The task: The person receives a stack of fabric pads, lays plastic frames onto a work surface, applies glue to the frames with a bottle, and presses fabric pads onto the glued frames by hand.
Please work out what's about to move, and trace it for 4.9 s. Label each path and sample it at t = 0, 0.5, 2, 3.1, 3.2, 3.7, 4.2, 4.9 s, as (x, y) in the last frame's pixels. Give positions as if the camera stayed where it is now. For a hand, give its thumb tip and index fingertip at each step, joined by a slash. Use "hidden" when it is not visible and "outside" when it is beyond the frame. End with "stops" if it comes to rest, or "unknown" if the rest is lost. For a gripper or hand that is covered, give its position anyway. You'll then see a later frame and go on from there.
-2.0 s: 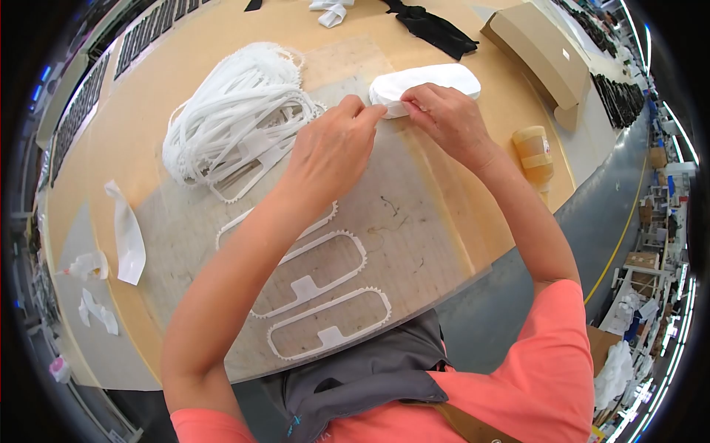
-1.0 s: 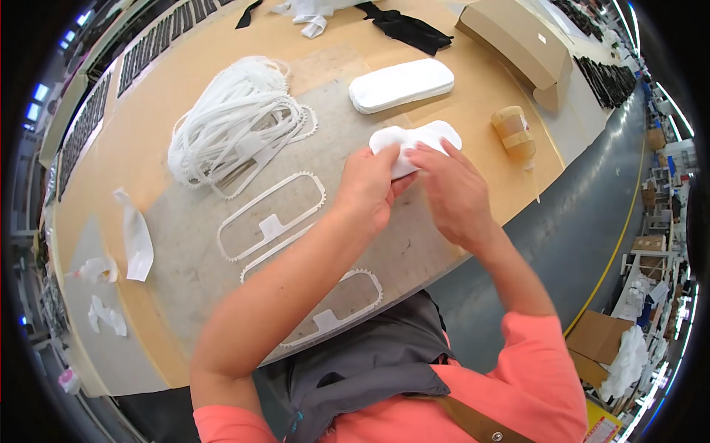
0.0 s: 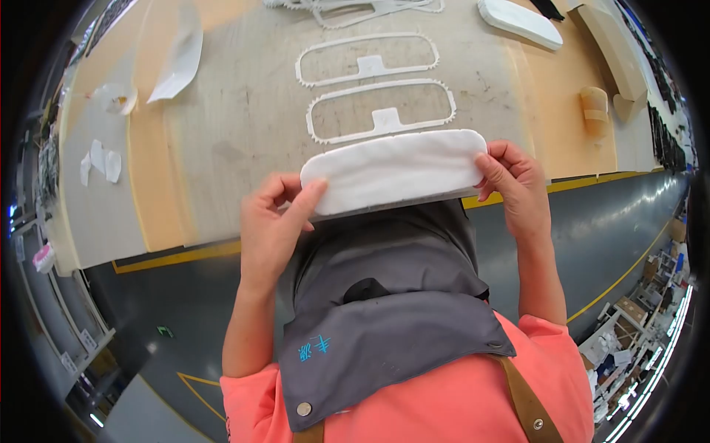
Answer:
left hand: (321, 185)/(317, 186) (322, 182)/(315, 191) (324, 185)/(316, 191) (324, 185)/(315, 190) (324, 184)/(314, 189) (301, 182)/(282, 162) (346, 222)/(319, 160) (322, 241)/(310, 218)
right hand: (475, 157)/(472, 159) (466, 165)/(471, 172) (463, 168)/(474, 174) (459, 170)/(469, 176) (459, 169)/(469, 175) (476, 161)/(488, 154) (438, 212)/(461, 143) (356, 189)/(356, 185)

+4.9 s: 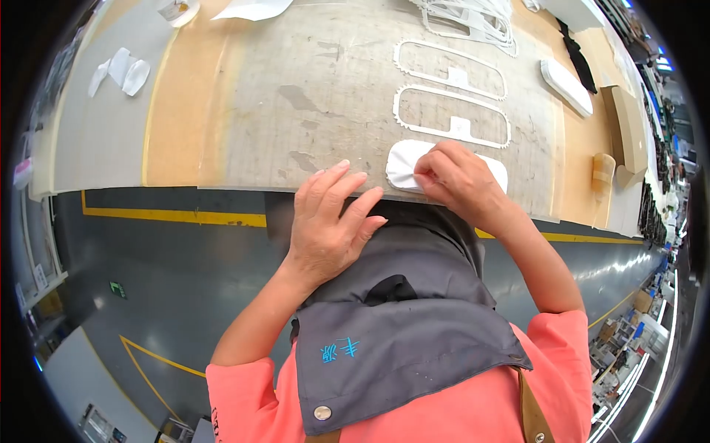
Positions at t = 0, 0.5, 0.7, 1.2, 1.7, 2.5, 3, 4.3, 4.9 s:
white oval fabric pad bunch: (444, 168) (572, 150) (533, 162) (493, 182) (468, 129) (453, 123) (452, 126) (451, 128) (452, 122)
left hand: (383, 219)/(377, 192) (402, 215)/(395, 175) (450, 168)/(447, 158) (478, 176)/(480, 178) (425, 113)/(419, 118) (404, 107)/(392, 113) (403, 108)/(392, 112) (399, 110)/(390, 111) (449, 158)/(455, 101)
right hand: (425, 178)/(430, 174) (579, 142)/(578, 134) (536, 172)/(543, 167) (508, 189)/(519, 153) (532, 144)/(526, 147) (512, 133)/(515, 141) (508, 136)/(514, 144) stops

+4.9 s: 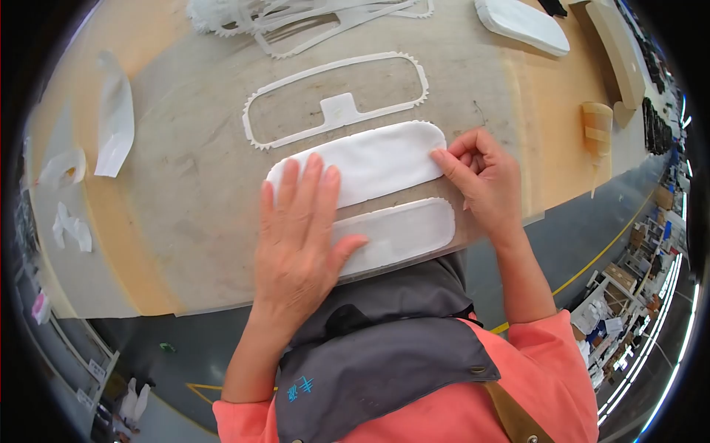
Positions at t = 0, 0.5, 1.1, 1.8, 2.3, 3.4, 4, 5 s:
white oval fabric pad bunch: (357, 165) (355, 164) (355, 164) (345, 165) (571, 100) (335, 106) (333, 99) (332, 99)
left hand: (354, 235)/(329, 171) (380, 230)/(358, 159) (312, 238)/(265, 176) (295, 278)/(264, 239) (299, 295)/(283, 227) (245, 154)/(246, 149) (252, 128)/(246, 141) (253, 131)/(244, 141)
right hand: (438, 154)/(451, 159) (361, 253)/(371, 148) (411, 202)/(433, 116) (321, 200)/(322, 193) (566, 122)/(561, 105) (446, 86)/(442, 90) (423, 76)/(434, 85) (420, 79)/(434, 88)

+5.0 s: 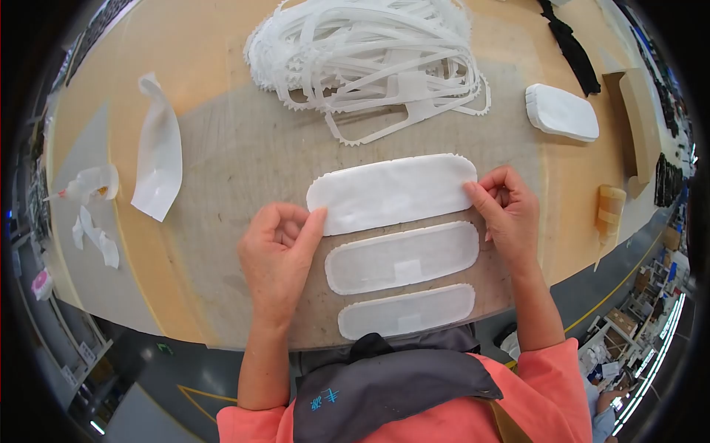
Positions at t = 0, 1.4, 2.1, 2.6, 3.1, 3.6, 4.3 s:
white oval fabric pad bunch: (392, 193) (395, 189) (393, 192) (386, 203) (452, 134) (613, 181) (564, 185)
left hand: (317, 213)/(307, 221) (400, 259)/(367, 183) (364, 238)/(335, 178) (296, 278)/(241, 232) (320, 293)/(286, 245) unknown
right hand: (470, 184)/(479, 192) (469, 185)/(478, 192) (420, 239)/(445, 159) (368, 227)/(371, 222) (491, 140)/(468, 130) (612, 187)/(612, 179) (408, 298)/(412, 211)

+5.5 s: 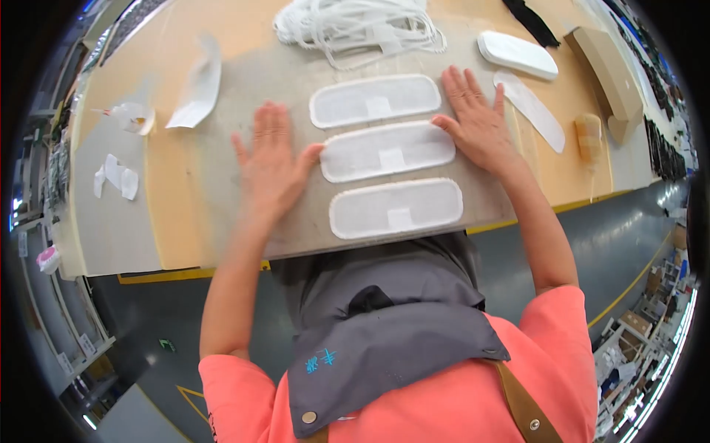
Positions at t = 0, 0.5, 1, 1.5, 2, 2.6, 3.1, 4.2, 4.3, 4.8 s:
white oval plastic frame: (396, 208) (396, 208) (396, 208) (395, 208) (398, 209) (360, 235) (419, 216) (461, 207) stops
left hand: (322, 148)/(286, 106) (396, 256)/(386, 192) (377, 258)/(360, 208) (424, 263)/(411, 212) (428, 235)/(422, 192) (285, 211)/(269, 177) (292, 208)/(274, 174) (412, 210)/(404, 172) (416, 205)/(410, 168) (426, 164)/(427, 138)
right hand: (430, 123)/(443, 73) (452, 241)/(461, 193) (465, 230)/(462, 230) (462, 229)/(464, 229) (464, 194)/(454, 207) (404, 240)/(409, 233) (480, 212)/(482, 204) (458, 171)/(454, 167) (458, 172)/(453, 167) (456, 158)/(454, 151)

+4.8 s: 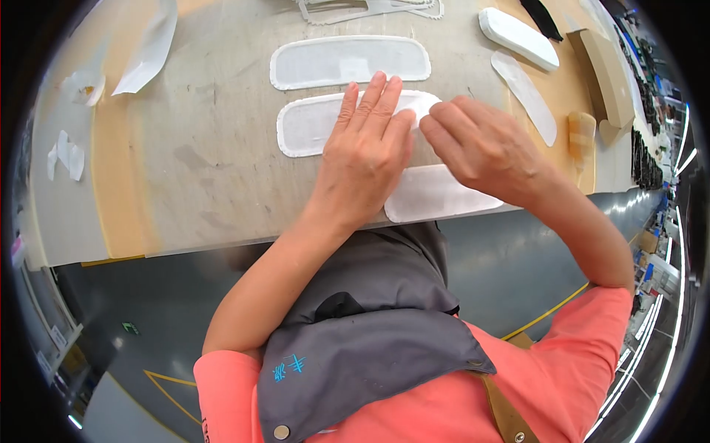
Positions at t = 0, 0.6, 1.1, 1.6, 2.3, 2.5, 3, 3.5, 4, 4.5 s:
white oval plastic frame: (358, 122) (358, 123) (292, 136) (437, 162) (449, 191) stops
left hand: (407, 142)/(412, 110) (266, 132)/(247, 98) (243, 135)/(220, 103) (352, 150)/(359, 138) (382, 185)/(382, 139) (353, 163)/(347, 121) (311, 149)/(302, 119) (368, 116)/(368, 88) (397, 81)/(391, 43) (360, 136)/(335, 48)
right hand: (446, 139)/(446, 129) (417, 116)/(428, 118) (358, 135)/(367, 114) (537, 166)/(536, 155) (537, 173)/(553, 162) (509, 129)/(521, 117) (430, 89)/(429, 80) (438, 84)/(434, 79) (435, 31)/(426, 57) (404, 45)/(407, 54)

